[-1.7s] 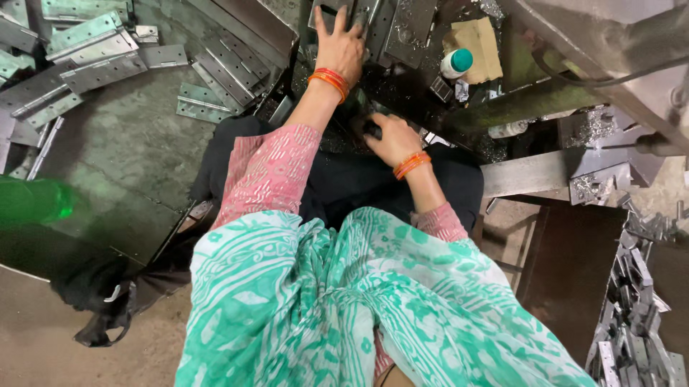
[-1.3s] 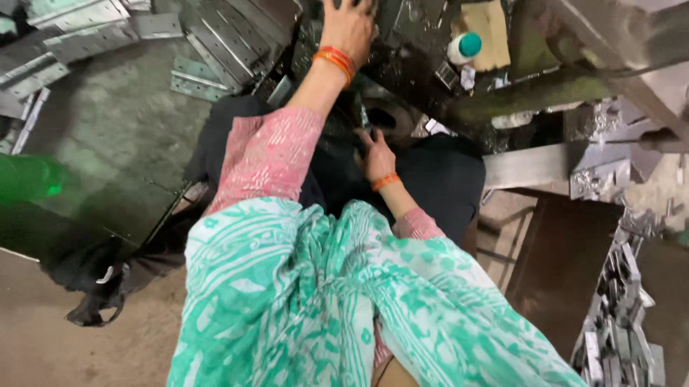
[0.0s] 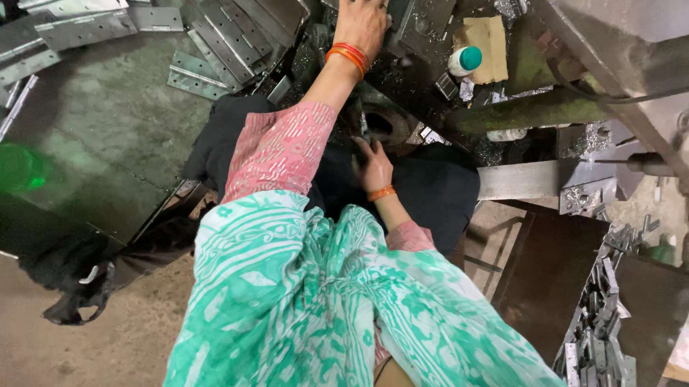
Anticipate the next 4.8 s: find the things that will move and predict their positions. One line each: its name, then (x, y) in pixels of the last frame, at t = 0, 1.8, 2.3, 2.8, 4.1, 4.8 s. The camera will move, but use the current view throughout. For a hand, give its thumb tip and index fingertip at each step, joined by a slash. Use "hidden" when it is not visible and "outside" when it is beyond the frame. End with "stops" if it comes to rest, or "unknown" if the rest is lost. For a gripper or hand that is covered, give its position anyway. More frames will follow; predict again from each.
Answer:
metal lever with black grip: (366, 140) (365, 138) (385, 112) (380, 114) (384, 120) (379, 122)
steel hinge: (197, 75) (197, 75) (197, 75) hidden outside outside
right hand: (354, 153)/(360, 132) (354, 154)/(357, 134) (377, 121)/(382, 104) (370, 123)/(377, 104) (376, 131)/(381, 113) (373, 139)/(380, 116)

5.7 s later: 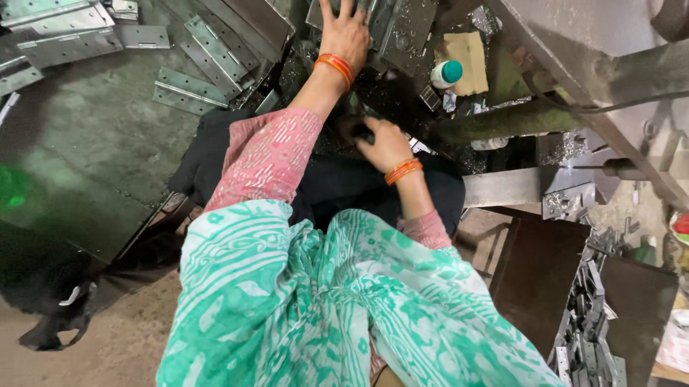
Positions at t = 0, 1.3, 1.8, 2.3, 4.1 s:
metal lever with black grip: (364, 131) (362, 137) (353, 155) (368, 124) (381, 137)
steel hinge: (371, 13) (375, 21) (377, 21) (378, 20) (370, 36)
right hand: (358, 147)/(365, 124) (355, 147)/(361, 127) (341, 161)/(344, 142) (362, 134)/(370, 116) (372, 78)/(376, 54)

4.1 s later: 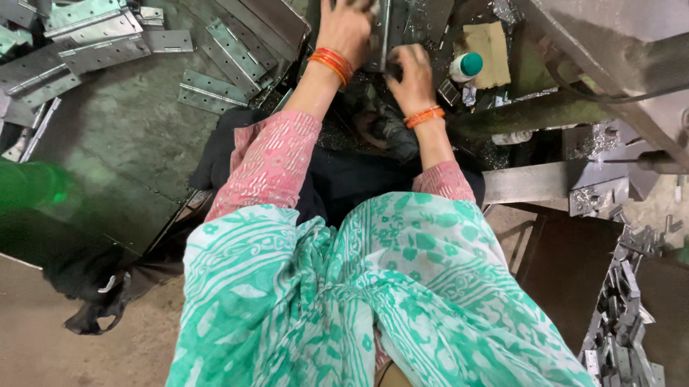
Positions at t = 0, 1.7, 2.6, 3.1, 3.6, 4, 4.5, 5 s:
metal lever with black grip: (396, 133) (385, 132) (384, 129) (372, 148) (388, 120) stops
steel hinge: (211, 94) (211, 94) (211, 94) (211, 94) (218, 84) (208, 109) (195, 130) (202, 135)
right hand: (387, 74)/(391, 50) (377, 143)/(382, 120) (378, 141)/(384, 119) (365, 157)/(366, 134) (378, 125)/(383, 107) (378, 126)/(382, 108) (377, 126)/(381, 109) (374, 130)/(379, 113)

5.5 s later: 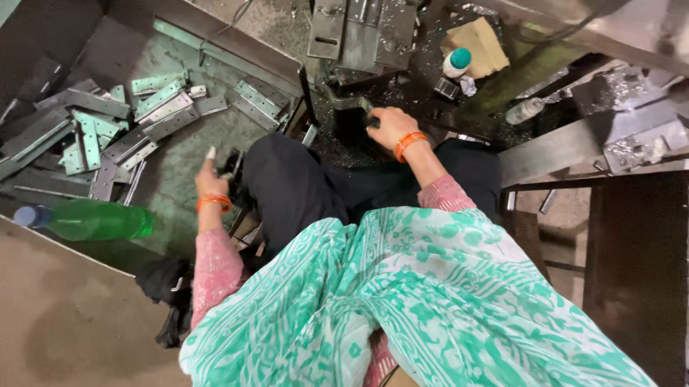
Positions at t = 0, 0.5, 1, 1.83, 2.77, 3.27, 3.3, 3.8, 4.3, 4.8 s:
metal lever with black grip: (372, 119) (371, 121) (372, 125) (376, 140) (376, 145) (374, 153) (374, 156) (378, 131) (374, 153) (374, 133)
steel hinge: (229, 166) (329, 43) (360, 40) (361, 38) (359, 30) (369, 33) (370, 33) (365, 28) (366, 24) (360, 46)
left hand: (233, 170)/(210, 139) (329, 49)/(309, 12) (361, 87)/(355, 55) (360, 60)/(355, 42) (359, 52)/(356, 44) unknown
right hand: (368, 131)/(371, 116) (368, 134)/(370, 120) (368, 139)/(368, 123) (372, 151)/(372, 133) (372, 154)/(373, 133) (367, 166)/(365, 148) (367, 166)/(365, 149) (376, 146)/(379, 124) (370, 164)/(368, 142) (369, 141)/(369, 128)

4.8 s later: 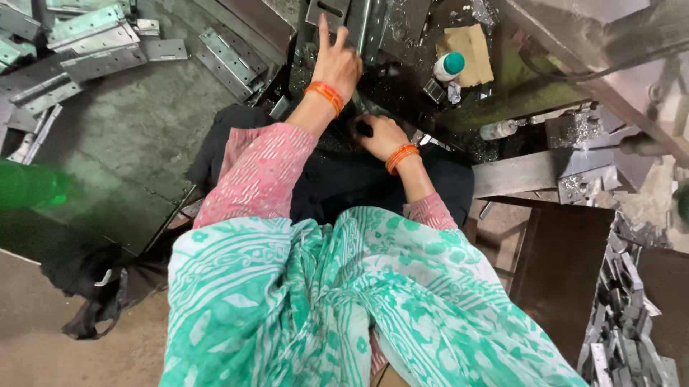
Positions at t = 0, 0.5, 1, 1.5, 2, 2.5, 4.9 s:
metal lever with black grip: (364, 128) (367, 121) (378, 132) (378, 132) (357, 140) (361, 125) (368, 112)
steel hinge: (364, 27) (371, 14) (402, 32) (365, 21) (368, 14) (369, 11) hidden
left hand: (354, 70)/(347, 66) (367, 41)/(368, 26) (376, 15)/outside (362, 57)/(356, 25) (354, 51)/(360, 22) (363, 27)/(362, 7) (224, 61)/(213, 48)
right hand: (356, 136)/(357, 121) (357, 123)/(365, 102) (413, 52)/(430, 43) (366, 67)/(368, 51) (346, 156)/(350, 133) (356, 137)/(362, 117) (362, 119)/(367, 102)

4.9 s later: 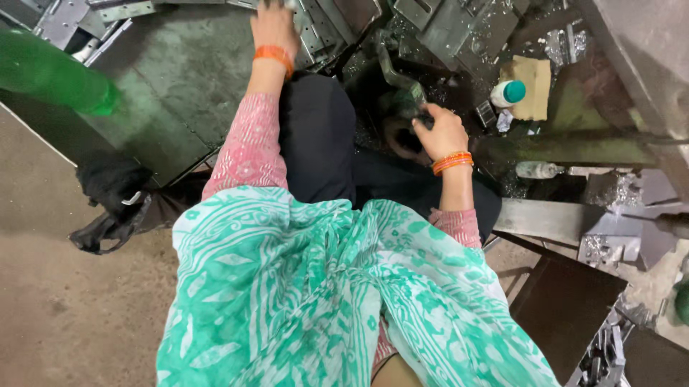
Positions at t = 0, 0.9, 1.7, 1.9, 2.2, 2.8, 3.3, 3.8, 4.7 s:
metal lever with black grip: (424, 117) (419, 121) (415, 121) (416, 122) (417, 119) (415, 117) (398, 143) (412, 125) (407, 133)
steel hinge: (310, 27) (249, 57) (247, 58) (247, 56) (261, 39) (443, 20) (452, 10) (451, 12) (458, 0)
left hand: (299, 26)/(293, 11) (248, 92)/(245, 84) (253, 83)/(233, 51) (257, 76)/(226, 33) (270, 41)/(248, 7) (412, 76)/(435, 45) (415, 63)/(442, 35) (419, 49)/(419, 35) (440, 39)/(436, 28)
right hand: (415, 122)/(424, 107) (411, 124)/(418, 111) (408, 126)/(415, 109) (407, 127)/(415, 111) (404, 130)/(412, 114) (398, 134)/(406, 118) (384, 155)/(393, 135) (399, 138)/(409, 123) (395, 146)/(405, 128)

